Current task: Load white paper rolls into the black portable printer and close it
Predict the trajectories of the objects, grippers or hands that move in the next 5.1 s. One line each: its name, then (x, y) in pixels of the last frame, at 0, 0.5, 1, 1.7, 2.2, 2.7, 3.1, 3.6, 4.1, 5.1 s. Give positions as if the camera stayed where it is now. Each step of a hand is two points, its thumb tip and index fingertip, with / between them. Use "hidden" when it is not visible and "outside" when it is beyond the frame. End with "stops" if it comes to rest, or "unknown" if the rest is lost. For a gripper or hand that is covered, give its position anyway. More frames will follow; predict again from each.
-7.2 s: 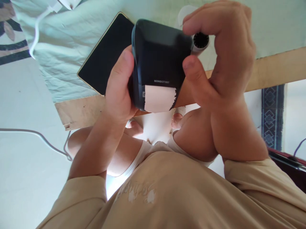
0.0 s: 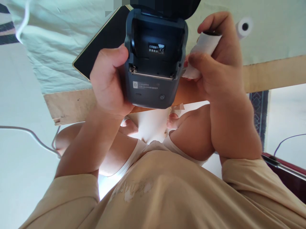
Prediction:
black portable printer: (155, 56) (157, 55) (160, 56) (163, 57) (163, 57) (164, 55) (163, 56) (165, 54) (166, 54) (164, 57)
white paper roll with wide core: (203, 53) (213, 37) (210, 34) (170, 55) (165, 67) (164, 70) (164, 74) (166, 75) (165, 75) (162, 91)
left hand: (126, 43)/(151, 46) (128, 42)/(156, 50) (140, 49)/(149, 49) (144, 55)/(155, 55) (143, 49)/(153, 58) (166, 70)/(158, 54) (162, 80)/(158, 49) (162, 82)/(156, 48) (161, 90)/(153, 50) (159, 92)/(152, 52)
right hand: (190, 63)/(199, 36) (212, 47)/(216, 6) (197, 59)/outside (180, 72)/(175, 64) (174, 80)/(171, 79) (166, 93)/(166, 83) (163, 92)/(167, 67) (190, 59)/outside unknown

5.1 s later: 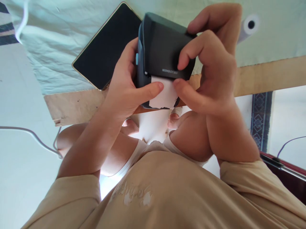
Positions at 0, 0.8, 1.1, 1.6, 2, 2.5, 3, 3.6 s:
white paper roll with wide core: (163, 93) (163, 104) (164, 102) (163, 101) (162, 101) (162, 100) stops
left hand: (159, 93)/(153, 52) (158, 82)/(157, 44) (160, 77)/(159, 46) (156, 82)/(158, 45) (157, 71)/(159, 45) (151, 70)/(155, 41) (137, 45)/(162, 47) (129, 42)/(156, 43)
right hand: (181, 83)/(180, 68) (174, 89)/(177, 30) (173, 89)/(175, 33) (173, 87)/(175, 31) (174, 84)/(177, 26) (174, 83)/(176, 19) (175, 77)/(174, 30) (177, 82)/(177, 28)

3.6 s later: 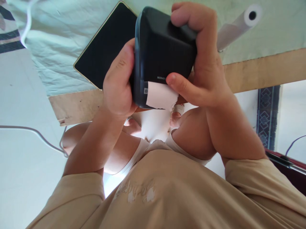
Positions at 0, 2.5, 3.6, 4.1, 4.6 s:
black portable printer: (163, 56) (160, 62) (164, 59) stops
white paper roll with narrow core: (240, 26) (240, 26) (240, 26) (240, 26) (232, 23)
white paper roll with wide core: (162, 96) (185, 56) hidden hidden hidden
left hand: (126, 40)/(152, 39) (149, 50)/(158, 58) (146, 51)/(157, 55) (145, 51)/(153, 61) (145, 52)/(157, 55)
right hand: (174, 78)/(172, 22) (195, 39)/(180, 17) unknown

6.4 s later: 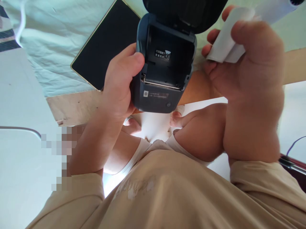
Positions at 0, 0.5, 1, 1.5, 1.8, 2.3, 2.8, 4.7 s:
black portable printer: (164, 59) (160, 63) (159, 64) (163, 61) (161, 60) (161, 55) (162, 55) (166, 51)
white paper roll with narrow core: (229, 35) hidden hidden hidden hidden (162, 71) (162, 71) (164, 81)
left hand: (138, 46)/(154, 58) (135, 42)/(156, 56) (135, 49)/(153, 56) (142, 45)/(157, 57) (131, 32)/(156, 57) (162, 54)/(152, 29) (161, 74)/(155, 48) (157, 82)/(150, 38)

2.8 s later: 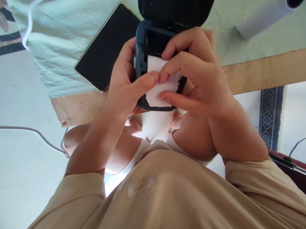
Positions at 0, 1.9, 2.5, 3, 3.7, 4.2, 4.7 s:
white paper roll with narrow core: (162, 73) (165, 81) (163, 94) (163, 96) (164, 97) (162, 99) (161, 99)
left hand: (161, 76)/(155, 50) (157, 83)/(151, 41) (157, 88)/(152, 50) (161, 102)/(154, 51) (158, 93)/(152, 44) (159, 93)/(150, 38) (163, 86)/(152, 36)

